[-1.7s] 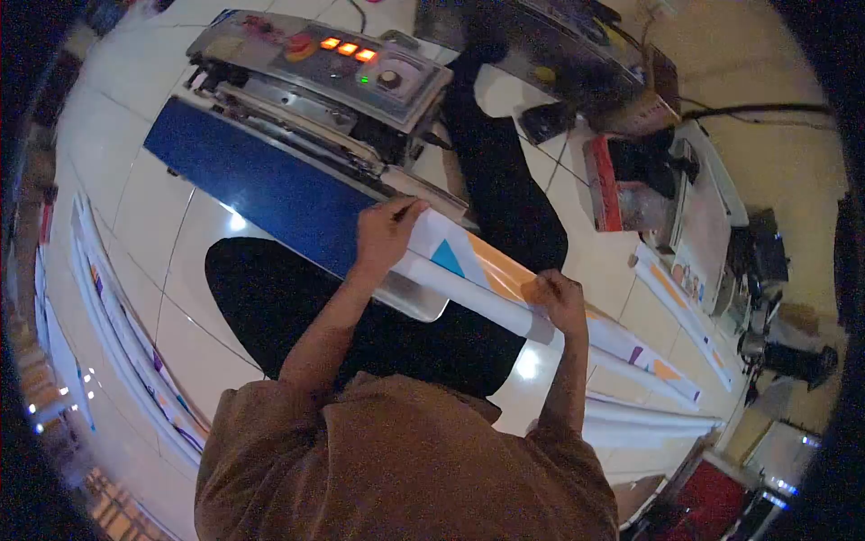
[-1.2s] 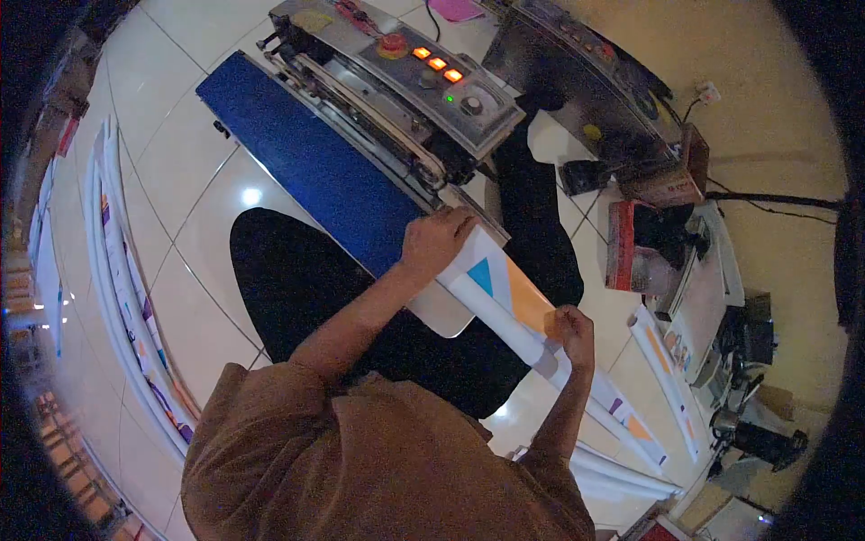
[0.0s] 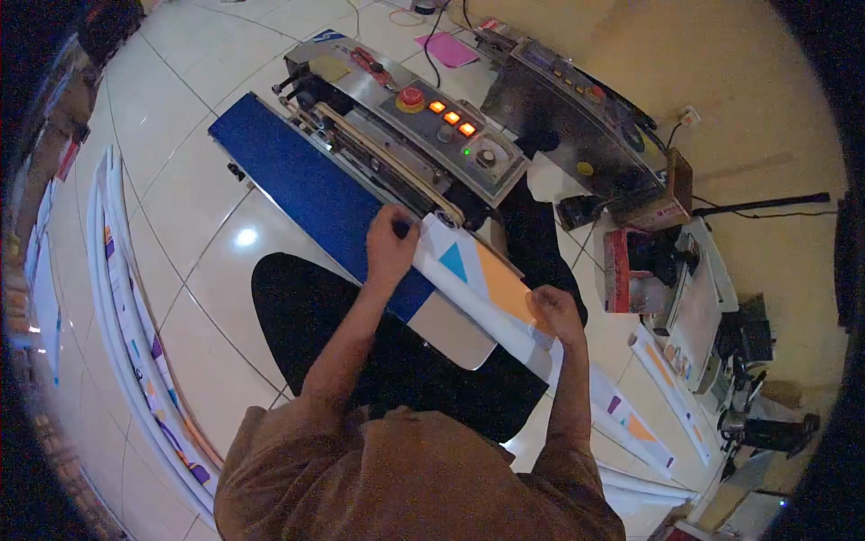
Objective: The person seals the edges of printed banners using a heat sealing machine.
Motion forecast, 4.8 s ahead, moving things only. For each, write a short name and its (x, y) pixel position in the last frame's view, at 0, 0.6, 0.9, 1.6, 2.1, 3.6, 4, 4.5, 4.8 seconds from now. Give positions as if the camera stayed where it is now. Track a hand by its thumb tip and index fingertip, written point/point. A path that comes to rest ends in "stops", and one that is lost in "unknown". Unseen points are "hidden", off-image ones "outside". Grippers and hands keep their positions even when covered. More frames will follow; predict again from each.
rolled white banner with orange, teal and purple print: (527, 331) (520, 324) (523, 325) (525, 325) (524, 328) (529, 331) (524, 323) (518, 317) (514, 314)
left hand: (421, 226)/(410, 221) (505, 311)/(491, 269) (506, 308)/(499, 268) (510, 315)/(507, 281) (509, 311)/(506, 274) stops
right hand: (534, 298)/(533, 300) (520, 281)/(519, 286) (521, 283)/(521, 283) (539, 300)/(539, 295) (561, 329)/(562, 322) (573, 335)/(572, 331) (563, 325)/(565, 321) (556, 318)/(556, 314) (550, 311)/(549, 312)

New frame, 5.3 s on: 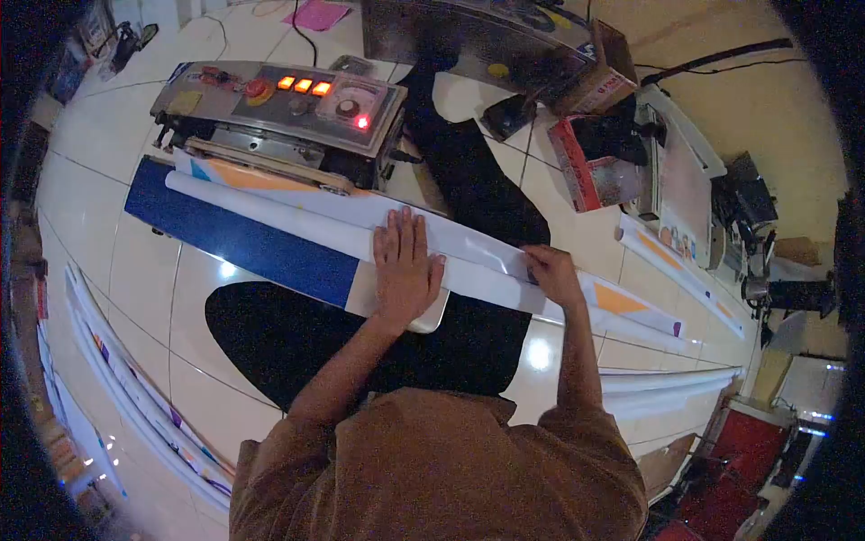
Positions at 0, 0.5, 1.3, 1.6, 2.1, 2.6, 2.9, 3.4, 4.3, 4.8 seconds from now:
rolled white banner with orange, teal and purple print: (462, 260) (455, 262) (435, 249) (431, 246) (435, 245) (423, 242) (419, 238) (410, 238) (393, 228) (389, 225)

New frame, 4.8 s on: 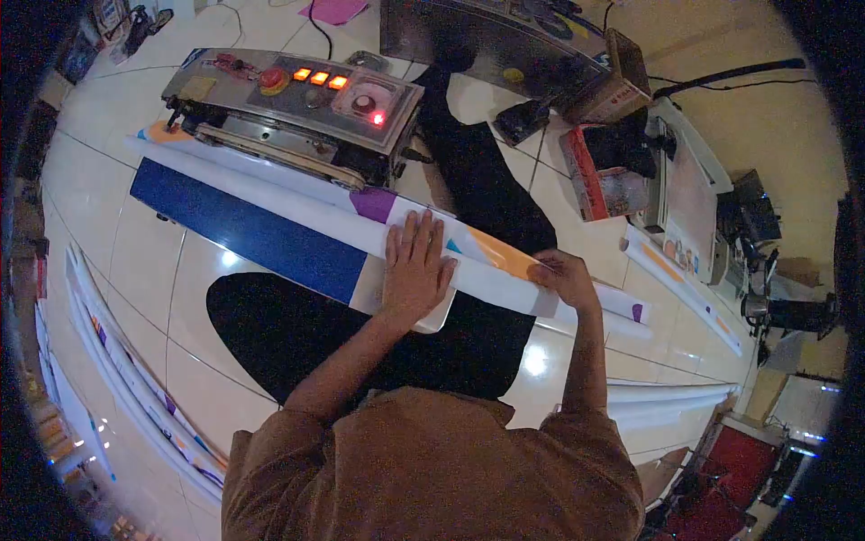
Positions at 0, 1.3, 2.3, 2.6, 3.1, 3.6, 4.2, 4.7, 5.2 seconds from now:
rolled white banner with orange, teal and purple print: (399, 223) (351, 214) (342, 214) (332, 211) (316, 204) (303, 204) (326, 211) (313, 210) (304, 206)
left hand: (451, 263)/(436, 223) (488, 308)/(481, 259) (478, 305)/(468, 255) (478, 303)/(467, 254) (479, 312)/(472, 261) (477, 310)/(470, 265) stops
right hand: (534, 269)/(536, 262) (494, 240)/(495, 236) (535, 265)/(534, 258) (525, 259)/(525, 255) (506, 247)/(505, 248) (490, 235)/(491, 235) (547, 265)/(546, 263) (532, 254)/(530, 250) (518, 246)/(518, 242)

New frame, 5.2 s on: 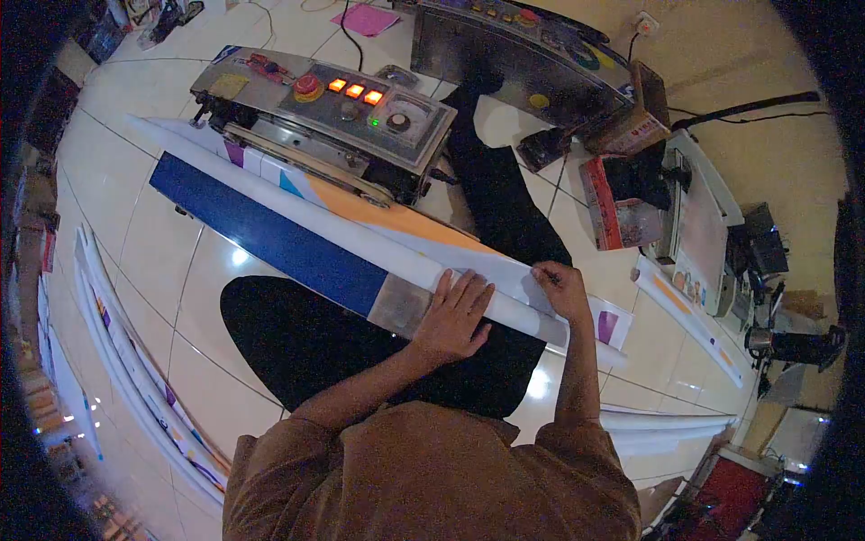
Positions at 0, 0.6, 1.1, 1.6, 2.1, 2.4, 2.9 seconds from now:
right hand: (536, 273)/(536, 269) (571, 296)/(573, 293) (611, 284)/(614, 282) (540, 285)/(539, 277) (576, 302)/(573, 299) (579, 305)/(575, 299) (567, 294)/(565, 292)

